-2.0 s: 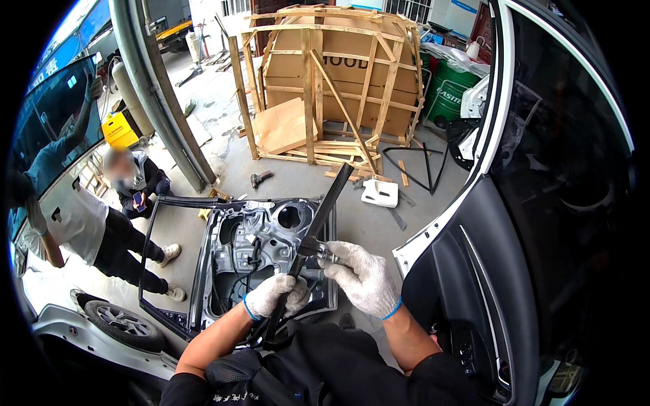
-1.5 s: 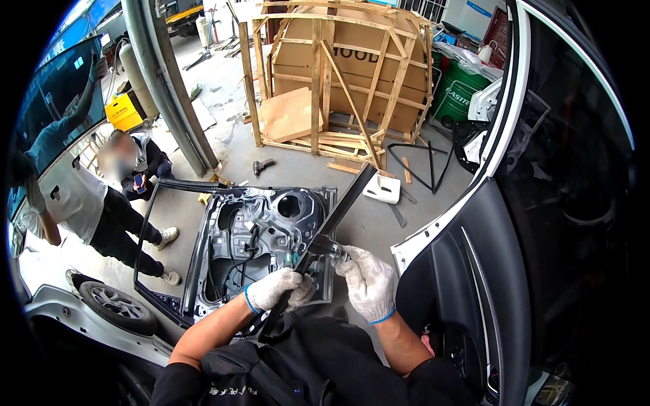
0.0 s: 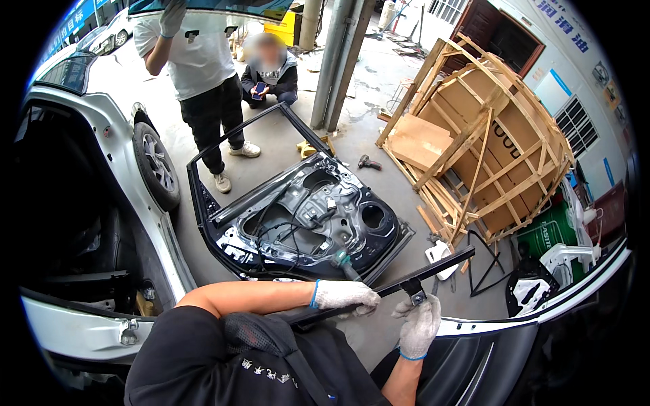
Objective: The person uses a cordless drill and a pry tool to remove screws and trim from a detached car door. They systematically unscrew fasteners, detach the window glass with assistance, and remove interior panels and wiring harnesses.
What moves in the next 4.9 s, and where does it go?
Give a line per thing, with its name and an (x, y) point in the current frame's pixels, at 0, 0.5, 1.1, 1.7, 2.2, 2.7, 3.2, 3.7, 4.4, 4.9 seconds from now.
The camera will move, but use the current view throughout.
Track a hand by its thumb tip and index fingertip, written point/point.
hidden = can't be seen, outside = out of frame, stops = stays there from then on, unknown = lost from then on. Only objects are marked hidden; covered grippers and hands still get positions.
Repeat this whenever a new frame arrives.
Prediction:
black window guide rail with brackets: (391, 287) (388, 292) (379, 296) (349, 250) (331, 234) (341, 234) (332, 232) (288, 238) (238, 241) (182, 288)
blue-handled screwdriver: hidden hidden hidden hidden hidden hidden (329, 278) (287, 283) (249, 282) (221, 324)
left hand: (378, 302)/(361, 314) (373, 305)/(356, 313) (366, 311)/(360, 308) (364, 235)/(365, 248) (331, 201)/(349, 225) (339, 204)/(351, 231) (329, 209)/(345, 235) (281, 215)/(302, 239) (228, 216)/(247, 239) (163, 274)/(194, 281)
right hand: (440, 300)/(417, 302) (429, 304)/(412, 301) (367, 293)/(354, 296) (371, 307)/(368, 299) (361, 319)/(365, 308) (352, 327)/(356, 318) (346, 320)/(348, 311) (309, 327)/(310, 316) (295, 325)/(293, 316) (273, 341)/(267, 331)

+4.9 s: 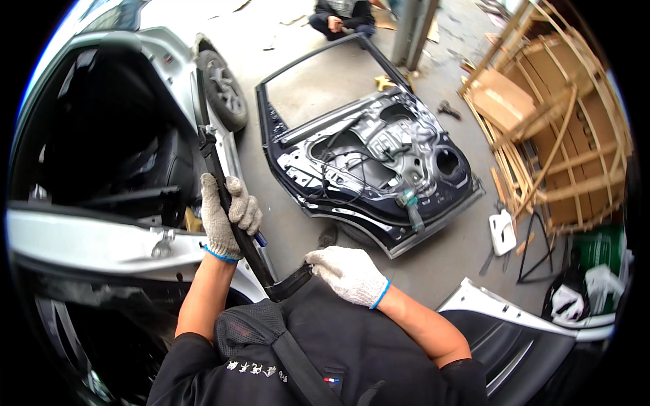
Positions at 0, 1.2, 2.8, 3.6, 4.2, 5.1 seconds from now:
black window guide rail with brackets: (223, 193) (217, 188) (349, 125) hidden hidden hidden
left hand: (205, 177)/(239, 186) (198, 182)/(227, 189) (350, 97)/(360, 122) (330, 177)/(329, 189) (334, 187)/(330, 195) (348, 219)/(345, 223)
right hand: (316, 270)/(312, 258) (310, 251)/(318, 249) (365, 206)/(371, 213) (561, 207)/(574, 220) (437, 221)/(437, 224) (426, 223)/(428, 220)

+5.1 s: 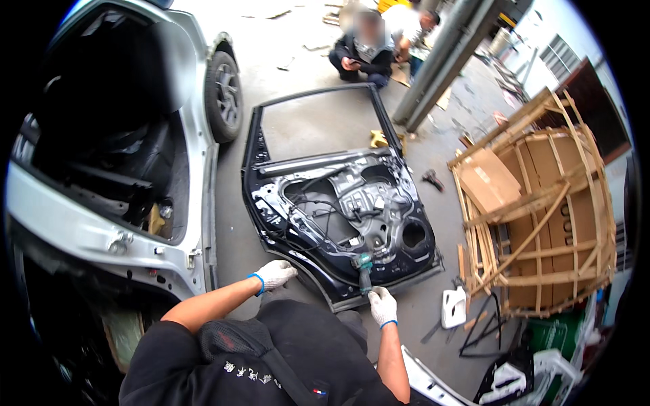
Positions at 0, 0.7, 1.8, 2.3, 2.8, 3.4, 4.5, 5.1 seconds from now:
blue-handled screwdriver: hidden (308, 302) hidden hidden hidden (327, 277) (308, 345) (269, 271)
left hand: (296, 272)/(293, 274) (286, 267)/(306, 274) unknown
right hand: (371, 294)/(375, 290) (349, 294)/(342, 279) (372, 377)/(367, 375) (386, 373)/(381, 375) (392, 362)/(394, 363) (325, 283)/(325, 270) (373, 392)/outside (307, 244)/(302, 238)

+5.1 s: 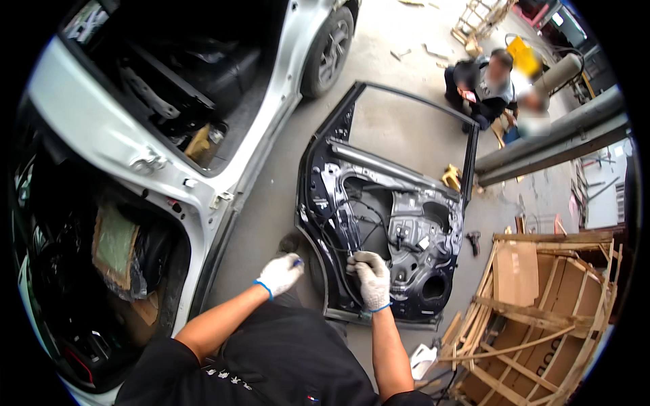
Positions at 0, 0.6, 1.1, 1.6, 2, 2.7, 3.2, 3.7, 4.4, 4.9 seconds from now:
blue-handled screwdriver: (298, 263) (263, 250) (238, 239) (308, 237) (306, 283) hidden hidden hidden (353, 286) hidden
black door wiring harness: (384, 225) (369, 218) (381, 229) (404, 230) (443, 245) (435, 250) (426, 246) (415, 243) (402, 245) (402, 245)
left hand: (300, 261)/(296, 257) (221, 251)/(217, 256) (251, 243)/(251, 248) (323, 247)/(326, 246) (321, 285)/(321, 287) (276, 277)/(275, 280) (299, 284)/(296, 290) (275, 297)/(268, 303) (351, 290)/(348, 280) (315, 271)/(308, 267)
right hand: (354, 264)/(352, 255) (323, 218)/(338, 222) (355, 247)/(362, 245) (387, 258)/(388, 251) (462, 272)/(458, 270) (477, 271)/(480, 267) (458, 282)/(461, 277) (449, 281)/(457, 277) (357, 290)/(354, 281) (430, 318)/(428, 315)

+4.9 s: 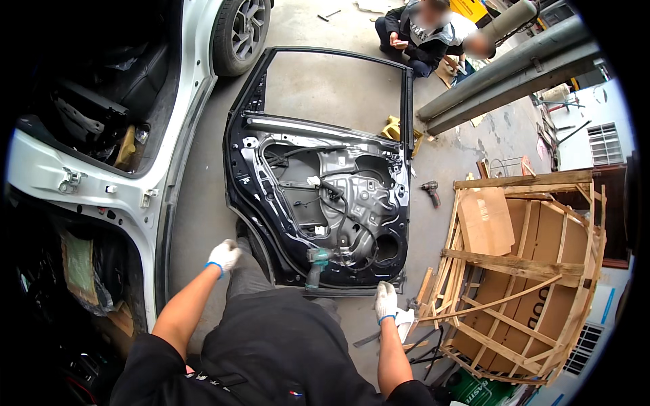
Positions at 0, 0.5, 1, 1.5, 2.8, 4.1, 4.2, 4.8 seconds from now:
blue-handled screwdriver: hidden hidden hidden hidden hidden (417, 236) (412, 235) (375, 228)
left hand: (240, 251)/(235, 248) (278, 252)/(278, 246) (262, 275)/(251, 282) (326, 294)/(323, 293) (428, 288)/(422, 291) (400, 230)/(404, 228) (400, 230)/(404, 230) (365, 208)/(358, 209)
right hand: (379, 284)/(378, 282) (282, 249)/(281, 246) (394, 336)/(391, 338) (373, 357)/(369, 360) (480, 254)/(475, 255) (426, 184)/(424, 178) (426, 181)/(425, 175) (400, 164)/(402, 164)

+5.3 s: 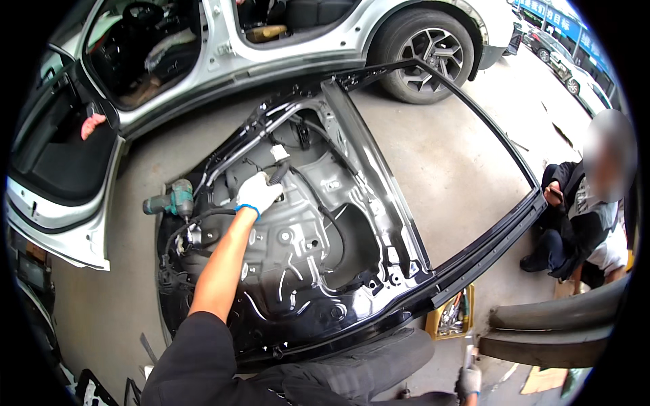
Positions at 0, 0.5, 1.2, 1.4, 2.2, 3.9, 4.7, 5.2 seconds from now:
black door wiring harness: (266, 185) (247, 178) (254, 178) (253, 184) (248, 184) (254, 186) stops
flat metal pry tool: (469, 357) (350, 201) (321, 167) (316, 163) (310, 160) (313, 161) (309, 165) (311, 168)
left hand: (279, 189)/(266, 186) (251, 171)/(240, 173) (295, 170)/(302, 168) (295, 170)/(299, 170) (296, 168)/(299, 170) (300, 165)/(303, 167) stops
right hand: (460, 369)/(457, 371) (369, 217)/(381, 216) (337, 173)/(345, 175) (331, 168)/(342, 171) (330, 176)/(338, 179) (338, 164)/(342, 165) (332, 167)/(342, 167) (331, 172)/(341, 174)

